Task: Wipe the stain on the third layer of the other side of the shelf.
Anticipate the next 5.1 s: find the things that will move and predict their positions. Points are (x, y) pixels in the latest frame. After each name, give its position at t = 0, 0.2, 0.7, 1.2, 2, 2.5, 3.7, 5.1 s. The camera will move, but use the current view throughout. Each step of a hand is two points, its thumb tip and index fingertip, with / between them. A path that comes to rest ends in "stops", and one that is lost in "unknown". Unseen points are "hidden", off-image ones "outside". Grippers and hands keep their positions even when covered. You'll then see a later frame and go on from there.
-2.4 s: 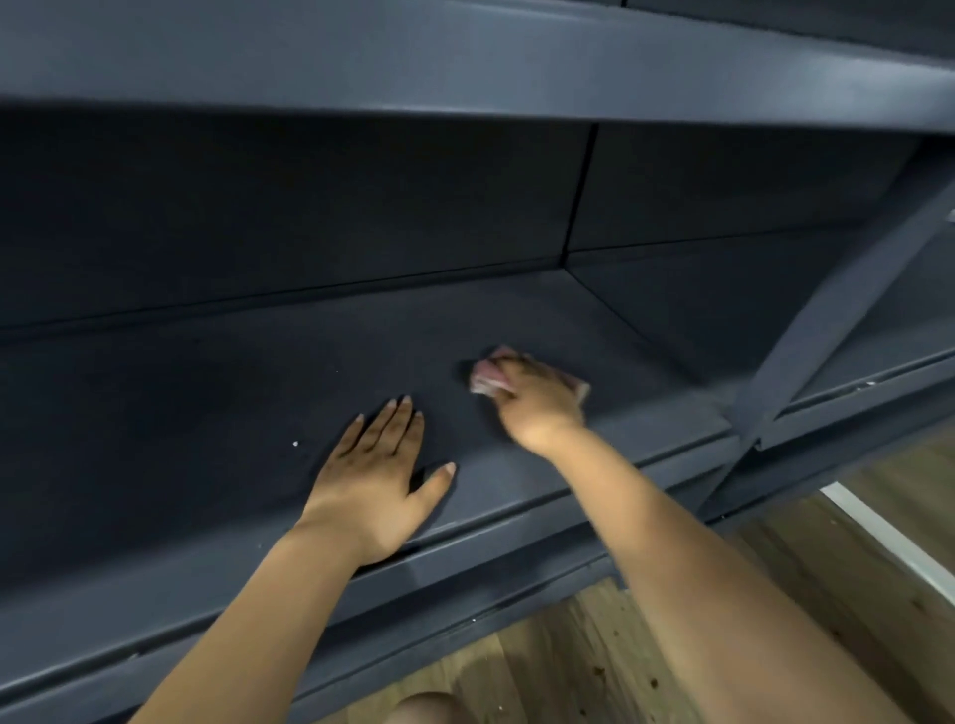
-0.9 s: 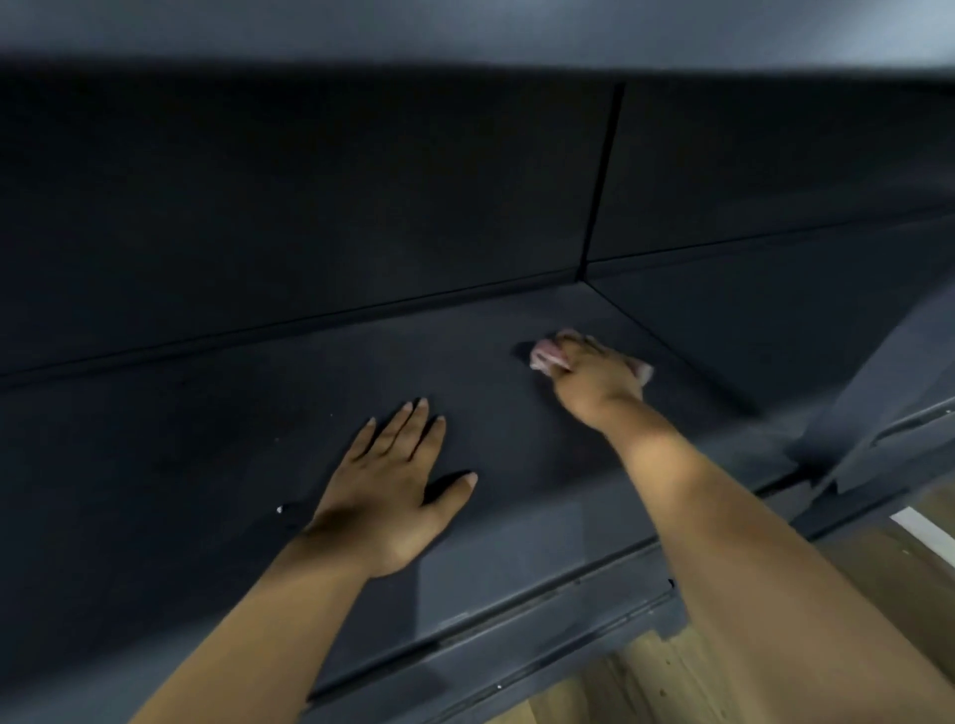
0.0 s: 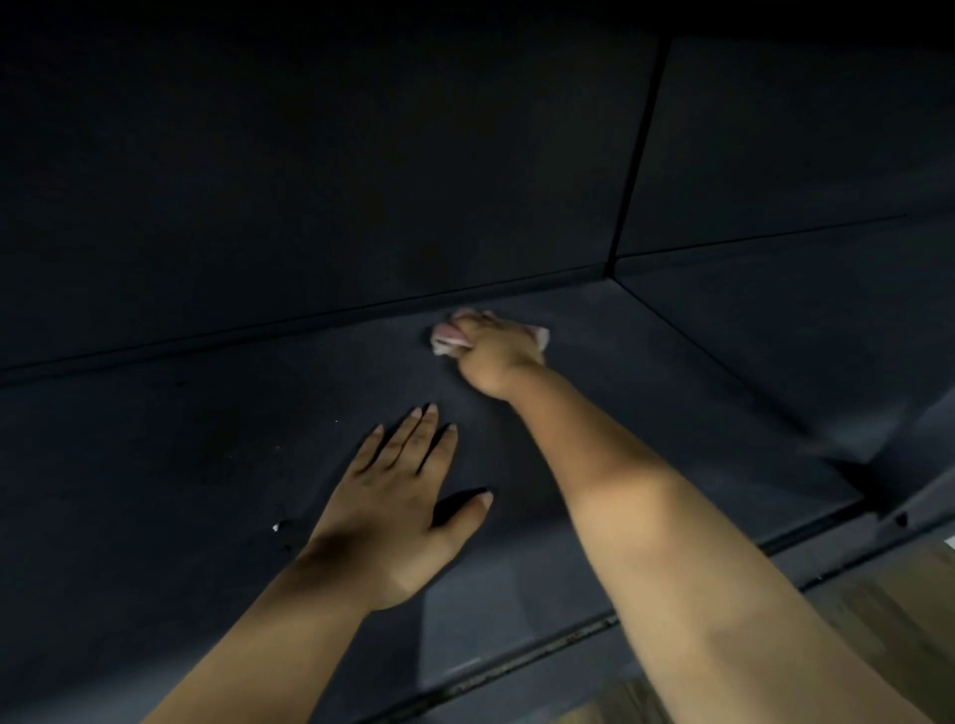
pink cleaning cloth: (464, 333) (468, 328) (501, 318) (429, 347) (345, 401) (246, 487) (628, 467) outside
left hand: (482, 497)/(459, 398) (496, 503)/(460, 399) (486, 496)/(459, 401) (430, 477)/(396, 393) (89, 649)/(107, 529) (115, 619)/(105, 532) (101, 627)/(99, 538) outside
right hand: (461, 344)/(455, 315) (474, 337)/(463, 308) (483, 320)/(491, 305) (409, 356)/(413, 330) (340, 411)/(324, 384) (238, 499)/(226, 454) (619, 477)/(613, 435) outside

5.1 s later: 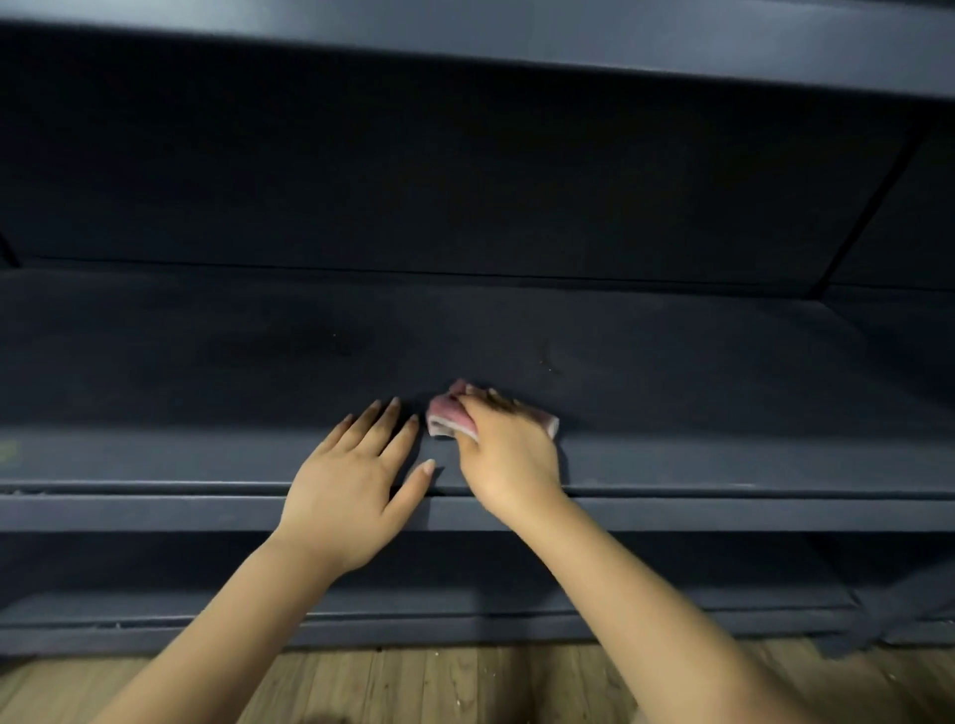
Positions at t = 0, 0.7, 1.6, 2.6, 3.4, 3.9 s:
pink cleaning cloth: (461, 412) (508, 367) (496, 340) (416, 353) (456, 322) (543, 298)
left hand: (423, 448)/(396, 437) (438, 445)/(391, 433) (386, 440)/(371, 377) (390, 443)/(353, 421) (402, 434)/(371, 395) (399, 431)/(363, 399)
right hand: (463, 414)/(445, 389) (505, 370)/(498, 346) (487, 346)/(487, 320) (412, 360)/(399, 332) (453, 329)/(448, 308) (540, 302)/(540, 284)

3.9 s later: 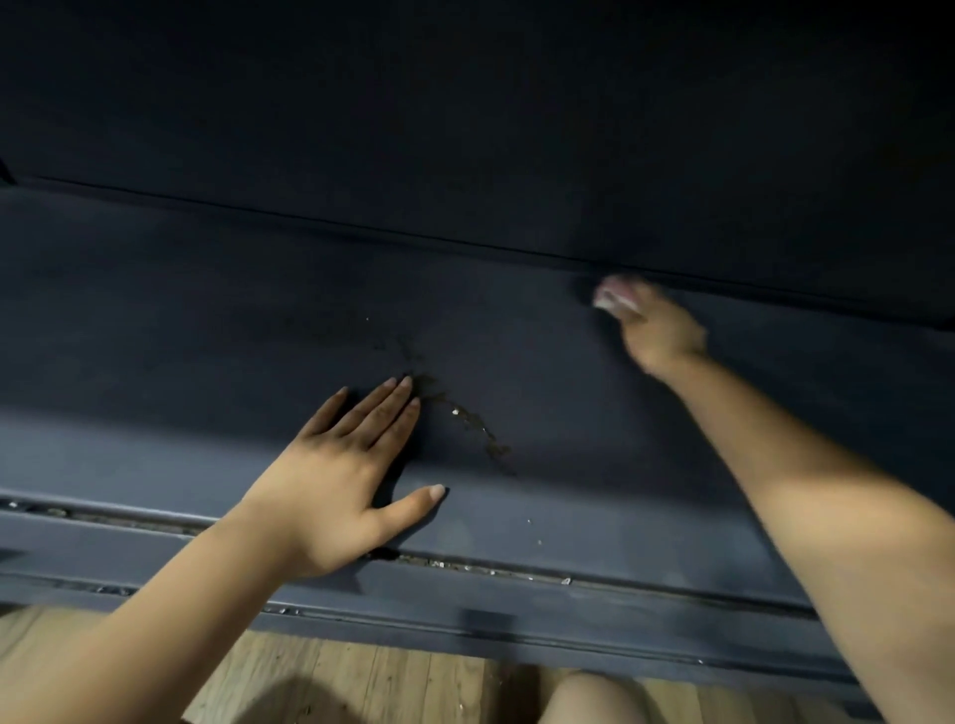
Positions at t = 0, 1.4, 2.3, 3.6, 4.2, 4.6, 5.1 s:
pink cleaning cloth: (621, 297) (434, 275) (416, 354) (417, 390) (409, 396) (545, 438) (529, 446)
left hand: (439, 470)/(396, 409) (441, 477)/(406, 406) (448, 473)/(383, 381) (266, 482)/(297, 387) (243, 486)/(300, 377) (245, 485)/(297, 380) (296, 466)/(299, 383)
right hand: (618, 303)/(618, 278) (429, 280)/(419, 255) (415, 356)/(400, 331) (426, 394)/(408, 374) (400, 409)/(408, 373) (535, 426)/(548, 411) (505, 435)/(542, 401)

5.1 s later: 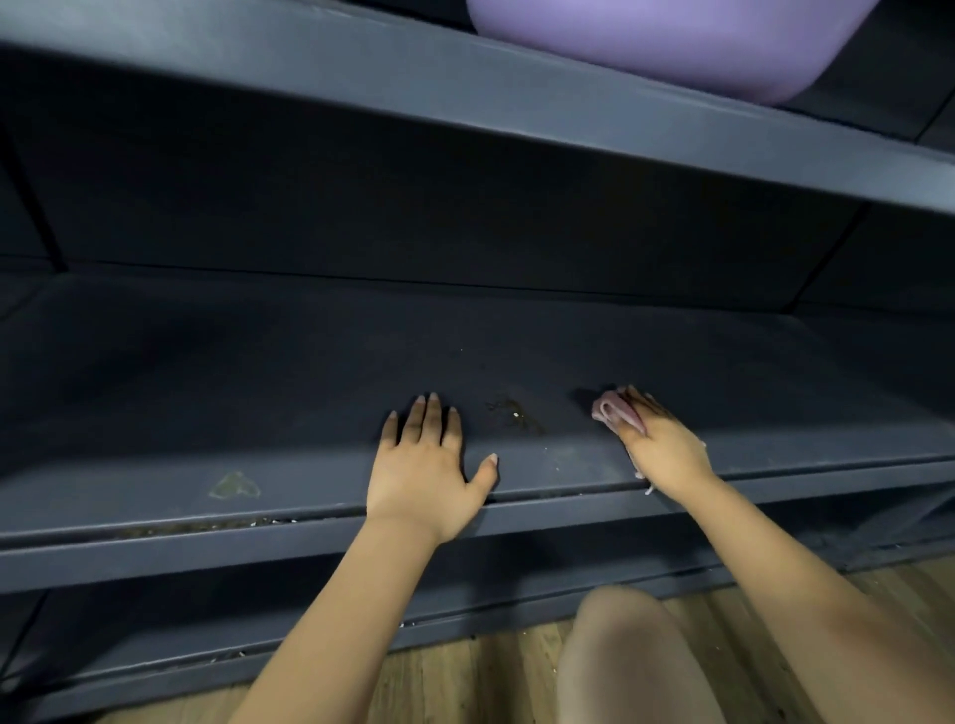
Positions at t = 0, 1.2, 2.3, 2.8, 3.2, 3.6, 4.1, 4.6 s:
pink cleaning cloth: (619, 412) (407, 398) (495, 355) (394, 354) (452, 339) (403, 326) (375, 318) (319, 310)
left hand: (491, 449)/(452, 398) (401, 465)/(365, 397) (347, 453)/(291, 426) (327, 463)/(281, 440) (312, 464)/(283, 393) (296, 455)/(251, 437) (296, 453)/(256, 425) (294, 464)/(259, 429)
right hand: (608, 406)/(614, 383) (411, 392)/(409, 374) (492, 354)/(490, 353) (390, 355)/(384, 330) (451, 339)/(441, 335) (396, 323)/(391, 315) (372, 323)/(362, 307) (309, 306)/(309, 294)

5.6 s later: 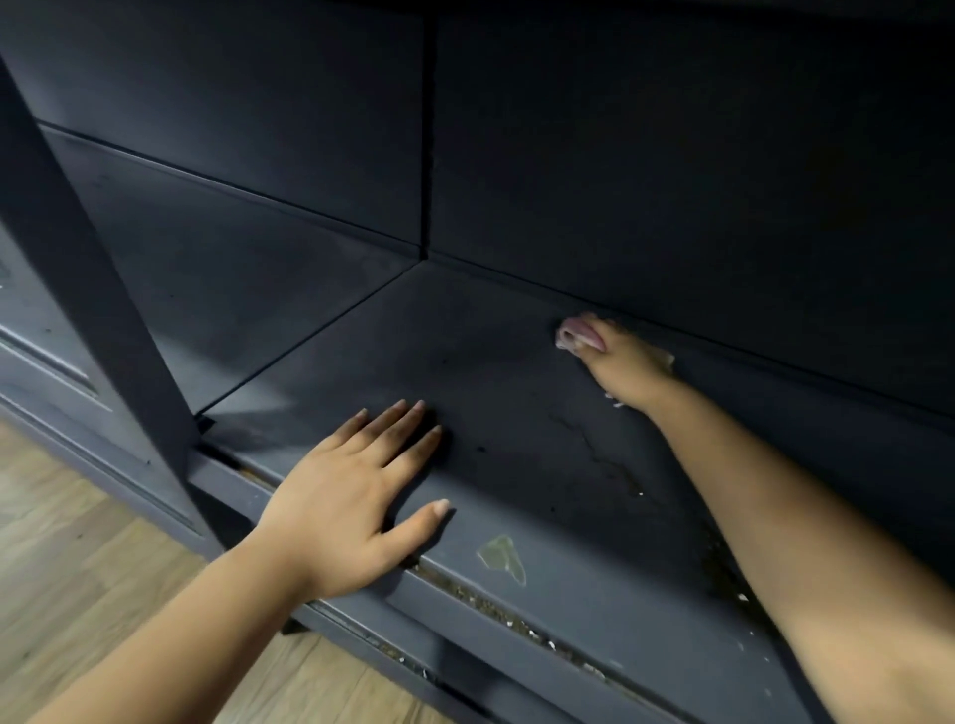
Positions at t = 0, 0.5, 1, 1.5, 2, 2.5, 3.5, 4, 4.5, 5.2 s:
pink cleaning cloth: (583, 337) (530, 346) (523, 307) (464, 390) (555, 327) (419, 350) (402, 344) (450, 290) (366, 351) (405, 404)
left hand: (451, 490)/(428, 435) (447, 491)/(427, 437) (445, 497)/(430, 438) (447, 490)/(429, 432) (370, 455)/(353, 419) (363, 474)/(355, 419) (364, 477)/(362, 419) (361, 482)/(362, 419) (359, 475)/(357, 412) (265, 472)/(252, 429)
right hand: (575, 333)/(573, 316) (527, 349)/(514, 324) (517, 302)/(512, 287) (451, 400)/(441, 351) (546, 325)/(551, 299) (405, 357)/(389, 322) (391, 352)/(376, 311) (439, 289)/(434, 268) (355, 364)/(335, 323) (410, 418)/(373, 386)

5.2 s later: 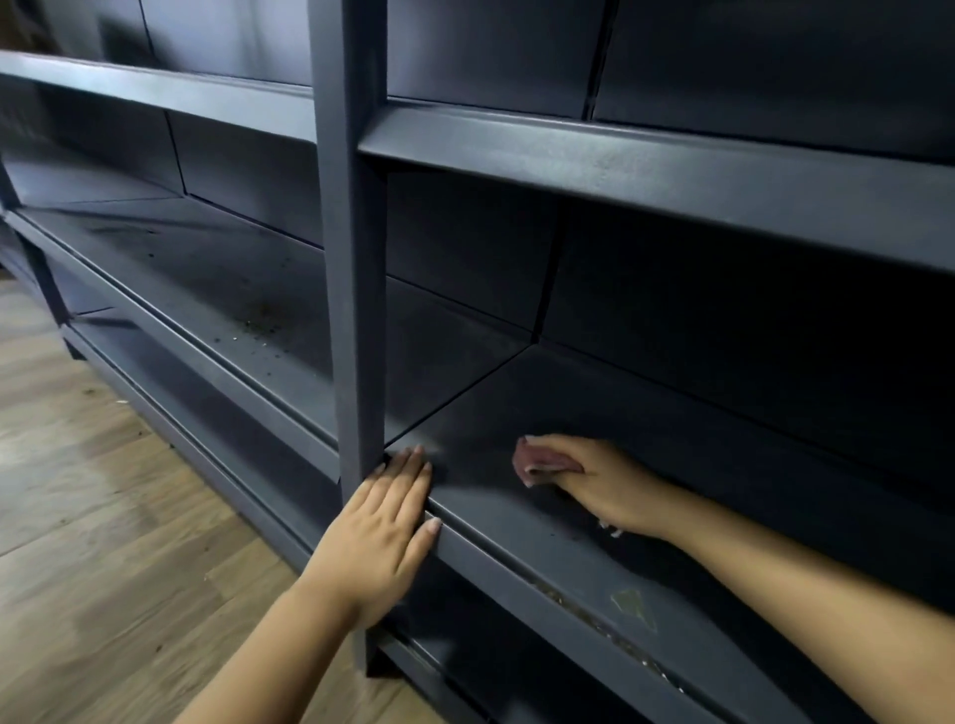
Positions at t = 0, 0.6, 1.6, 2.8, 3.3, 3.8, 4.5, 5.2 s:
pink cleaning cloth: (543, 463) (452, 431) (608, 534) (547, 404) (647, 476) outside (751, 531) (649, 496)
left hand: (433, 503)/(413, 468) (433, 503)/(421, 467) (445, 534)/(430, 449) (489, 497)/(484, 472) (488, 495)/(479, 470) (517, 507)/(486, 477) (562, 543)/(529, 479) (565, 540)/(531, 512)
right hand: (547, 475)/(519, 445) (455, 439)/(428, 411) (623, 542)/(570, 506) (570, 411)/(540, 400) (635, 486)/(621, 477) outside (760, 548)/(742, 523) (645, 501)/(621, 488)

